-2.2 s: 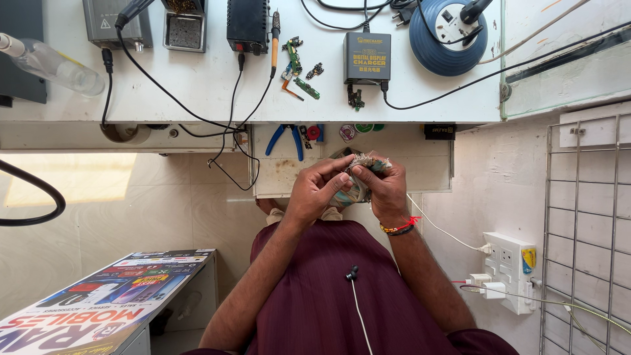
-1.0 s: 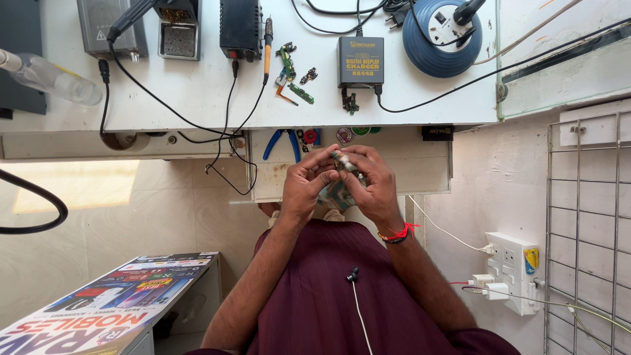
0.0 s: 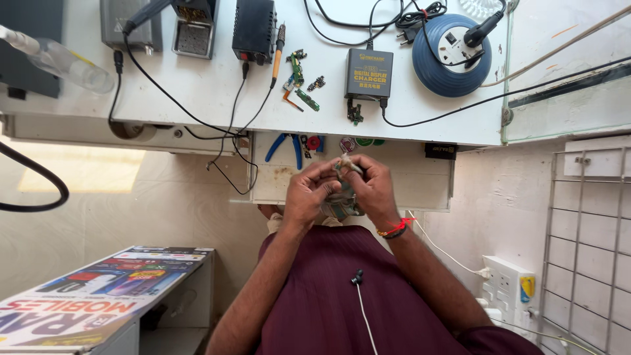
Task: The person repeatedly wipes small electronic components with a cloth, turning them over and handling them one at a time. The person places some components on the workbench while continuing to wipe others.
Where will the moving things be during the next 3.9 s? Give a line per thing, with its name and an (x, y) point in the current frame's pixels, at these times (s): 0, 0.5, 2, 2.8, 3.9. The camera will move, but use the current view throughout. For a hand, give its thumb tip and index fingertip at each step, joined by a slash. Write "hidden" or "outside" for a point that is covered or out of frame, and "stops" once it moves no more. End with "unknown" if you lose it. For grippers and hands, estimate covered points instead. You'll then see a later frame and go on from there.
striped checked cloth: (341, 197) (335, 197) (375, 204) (386, 206) (345, 189)
small dark green circuit board: (339, 168) (333, 164) (363, 165) (370, 173) (345, 152)
left hand: (341, 181)/(339, 157) (336, 177)/(331, 155) (369, 184)/(369, 155) (374, 187)/(367, 168) (340, 156)/(343, 144)
right hand: (340, 165)/(337, 163) (338, 168)/(337, 166) (372, 169)/(380, 164) (383, 179)/(379, 175) (354, 157)/(354, 149)

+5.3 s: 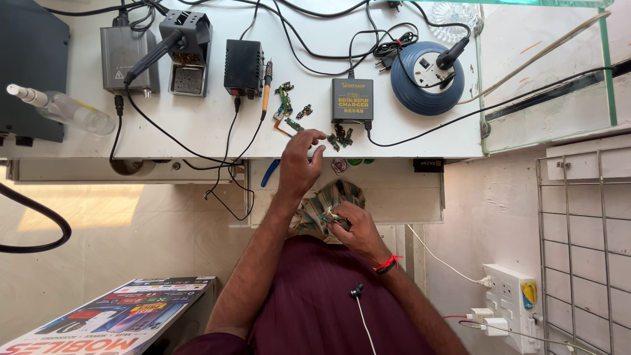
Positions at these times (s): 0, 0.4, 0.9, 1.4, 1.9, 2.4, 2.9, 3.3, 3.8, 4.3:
striped checked cloth: (325, 209) (325, 210) (327, 210) (314, 210) (308, 215) (311, 215) (316, 220) stops
long narrow green circuit board: (295, 125) (299, 128) (313, 154) (306, 179) (309, 183) (308, 191) (321, 190) (313, 194) (313, 192) (322, 199)
left hand: (323, 148)/(323, 136) (312, 138)/(286, 117) (320, 173)/(310, 141) (299, 186)/(301, 167) (306, 192)/(304, 173) (294, 205)/(305, 174) (311, 206)/(314, 182) (311, 211)/(309, 191) (308, 217)/(304, 205) (304, 221)/(305, 215)
right hand: (333, 224)/(333, 217) (327, 228)/(325, 222) (348, 193)/(343, 186) (324, 179)/(324, 170) (310, 180)/(310, 176) (310, 191)/(310, 185) (320, 189)/(319, 180) (315, 206)/(311, 195) (313, 215)/(310, 207) (319, 221)/(313, 212)

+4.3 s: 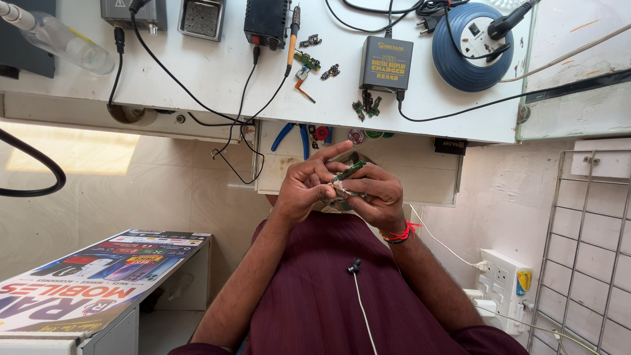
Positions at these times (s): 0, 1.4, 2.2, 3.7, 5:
striped checked cloth: (341, 195) (344, 195) (342, 194) (355, 192) (343, 188)
left hand: (332, 193)/(332, 186) (336, 194)/(328, 187) (337, 189)/(330, 182) (350, 189)/(342, 182) (336, 182)/(329, 175)
right hand: (346, 194)/(341, 185) (346, 180)/(341, 168) (348, 174)/(344, 166) (363, 165)/(363, 161) (355, 170)/(348, 157)

